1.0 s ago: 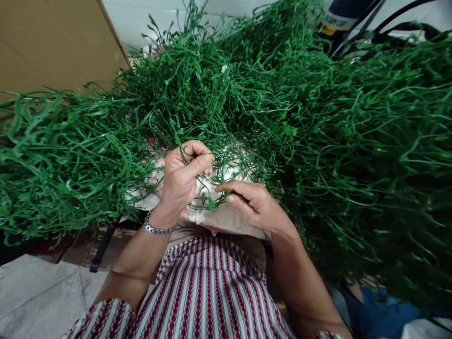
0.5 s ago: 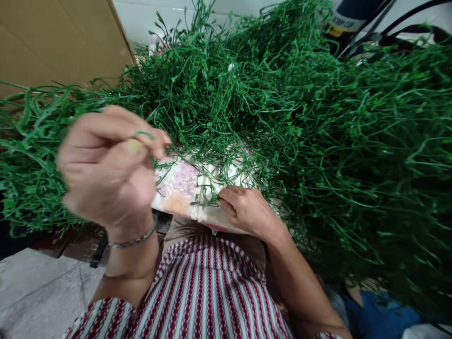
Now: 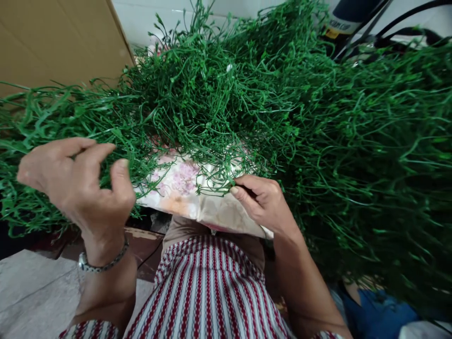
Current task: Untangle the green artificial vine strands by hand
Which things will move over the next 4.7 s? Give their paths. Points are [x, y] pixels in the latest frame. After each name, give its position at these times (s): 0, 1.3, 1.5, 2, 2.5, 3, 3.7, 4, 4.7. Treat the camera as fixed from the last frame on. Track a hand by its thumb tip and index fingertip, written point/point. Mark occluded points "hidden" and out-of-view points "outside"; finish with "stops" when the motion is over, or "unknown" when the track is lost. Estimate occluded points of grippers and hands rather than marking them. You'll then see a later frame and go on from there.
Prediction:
small tangle of green artificial vine strands: [222, 185] [232, 187] [236, 189] [234, 198] [228, 197] [235, 194] [229, 199] [232, 206] [239, 203]
left hand: [138, 164]/[120, 143] [215, 189]/[225, 189] [217, 188]/[226, 190] [228, 193]/[231, 194] [226, 186]/[225, 190] [232, 191]/[228, 192] [234, 195]/[228, 199] [235, 202]/[228, 205] [242, 199]/[236, 202]
right hand: [232, 188]/[232, 193] [247, 182]/[243, 175] [256, 184]/[250, 172] [241, 186]/[235, 187] [232, 199]/[227, 187] [241, 192]/[232, 189] [235, 198]/[236, 204] [240, 203]/[241, 212] [257, 204]/[248, 209]

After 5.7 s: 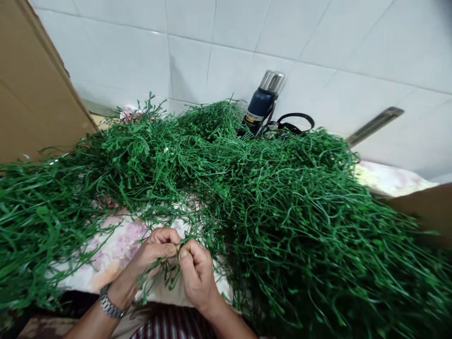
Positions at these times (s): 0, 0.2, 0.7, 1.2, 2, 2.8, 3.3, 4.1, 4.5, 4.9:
small tangle of green artificial vine strands: [172, 261] [170, 264] [168, 257] [173, 246] [170, 260] [170, 262] [161, 266] [156, 272] [152, 262] [152, 254]
left hand: [177, 246]/[176, 252] [176, 246]/[174, 252] [170, 248]/[169, 252] [172, 242]/[168, 248] [168, 255]/[164, 266] [170, 259]/[150, 264] [165, 266]/[165, 280] [172, 239]/[178, 235] [171, 229]/[169, 238] [173, 227]/[166, 234]
right hand: [183, 251]/[185, 267] [184, 249]/[184, 265] [177, 246]/[177, 260] [193, 240]/[192, 253] [179, 256]/[175, 264] [172, 260]/[178, 267] [171, 266]/[172, 274] [290, 187]/[299, 162] [232, 222]/[219, 211] [173, 219]/[170, 218]

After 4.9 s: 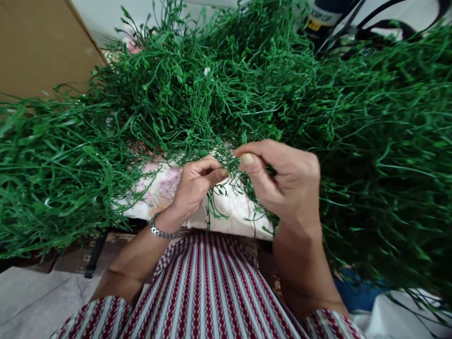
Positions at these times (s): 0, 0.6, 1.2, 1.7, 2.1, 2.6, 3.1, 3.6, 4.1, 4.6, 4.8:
small tangle of green artificial vine strands: [213, 196] [217, 202] [212, 204] [215, 202] [220, 204] [217, 200] [211, 205] [212, 208] [216, 207] [220, 200] [219, 201]
left hand: [231, 170]/[223, 179] [229, 174]/[224, 182] [229, 175]/[223, 181] [230, 178]/[230, 182] [224, 188]/[228, 189] [220, 203]/[222, 196] [218, 207]/[205, 213] [218, 213]/[201, 217] [221, 206]/[204, 211] [224, 194]/[222, 191] [224, 194]/[220, 189]
right hand: [249, 156]/[239, 157] [272, 212]/[265, 213] [247, 203]/[241, 198] [224, 194]/[217, 194] [220, 207]/[222, 201] [218, 205]/[220, 206] [219, 209]/[218, 213] [219, 212]/[221, 219] [229, 210]/[229, 218] [222, 200]/[219, 186] [218, 201]/[217, 189]

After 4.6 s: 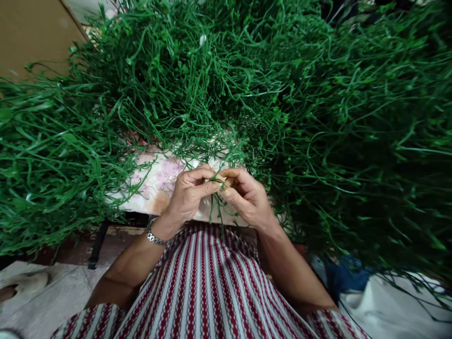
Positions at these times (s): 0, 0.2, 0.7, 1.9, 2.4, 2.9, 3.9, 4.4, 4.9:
small tangle of green artificial vine strands: [219, 191] [218, 192] [220, 199] [213, 199] [221, 205] [225, 189] [221, 193] [212, 190] [217, 193]
green artificial vine sprig: hidden hidden hidden hidden hidden hidden hidden [245, 185] [232, 188]
left hand: [223, 184]/[222, 181] [223, 184]/[219, 179] [217, 180]/[216, 183] [219, 196]/[206, 200] [221, 187]/[206, 196] [225, 169]/[210, 179] [221, 163]/[213, 173] [217, 159]/[210, 171] [224, 170]/[218, 182]
right hand: [221, 190]/[218, 176] [217, 191]/[216, 179] [219, 190]/[217, 191] [220, 198]/[220, 205] [224, 194]/[224, 201] [249, 181]/[246, 190] [226, 184]/[225, 189] [235, 184]/[227, 182] [220, 184]/[214, 182]

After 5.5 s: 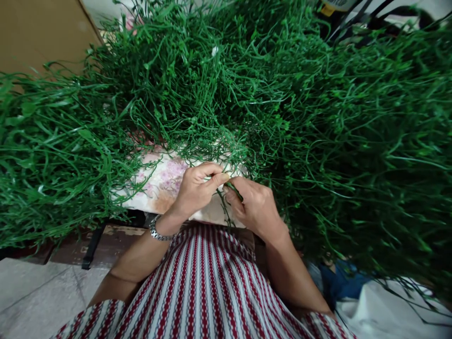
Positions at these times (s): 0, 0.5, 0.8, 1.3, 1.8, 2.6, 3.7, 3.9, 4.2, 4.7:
small tangle of green artificial vine strands: [222, 196] [205, 199] [201, 210] [192, 210] [203, 183] [218, 195] [216, 198] [212, 201] [213, 194] [211, 208]
green artificial vine sprig: [237, 195] [221, 201] [395, 153] hidden hidden hidden hidden hidden hidden hidden
left hand: [229, 175]/[224, 183] [219, 170]/[207, 182] [214, 177]/[200, 187] [201, 181]/[189, 187] [199, 184]/[188, 192] [215, 190]/[216, 196] [213, 195]/[213, 203] [212, 196]/[212, 203] [211, 193]/[212, 202] [215, 199]/[217, 198]
right hand: [228, 188]/[232, 194] [228, 198]/[224, 205] [355, 142]/[363, 116] [322, 153]/[320, 153] [240, 176]/[235, 176] [231, 196]/[218, 180] [222, 197]/[218, 198] [221, 199]/[216, 199] [221, 197]/[212, 187] [236, 189]/[226, 194]

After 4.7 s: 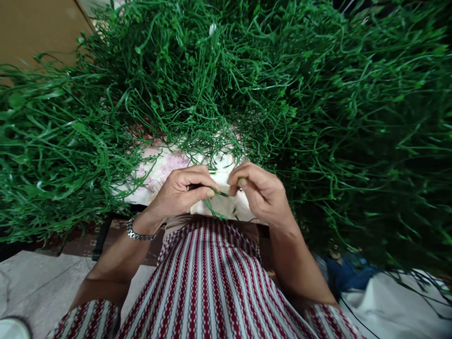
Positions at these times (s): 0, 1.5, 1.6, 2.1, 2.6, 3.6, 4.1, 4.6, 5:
small tangle of green artificial vine strands: [212, 202] [175, 228] [204, 192] [216, 178] [213, 192] [208, 221] [225, 187] [222, 192] [224, 191]
left hand: [216, 193]/[218, 192] [200, 207]/[201, 221] [205, 176]/[207, 185] [217, 174]/[215, 176] [214, 194]/[213, 194] [211, 213]/[205, 221] [222, 183]/[218, 181] [215, 185]/[218, 189] [218, 188]/[217, 195]
right hand: [238, 182]/[228, 187] [251, 224]/[253, 232] [259, 190]/[255, 199] [215, 183]/[216, 181] [216, 195]/[217, 195] [225, 233]/[229, 240] [221, 189]/[223, 181] [219, 189]/[218, 186] [224, 188]/[223, 189]

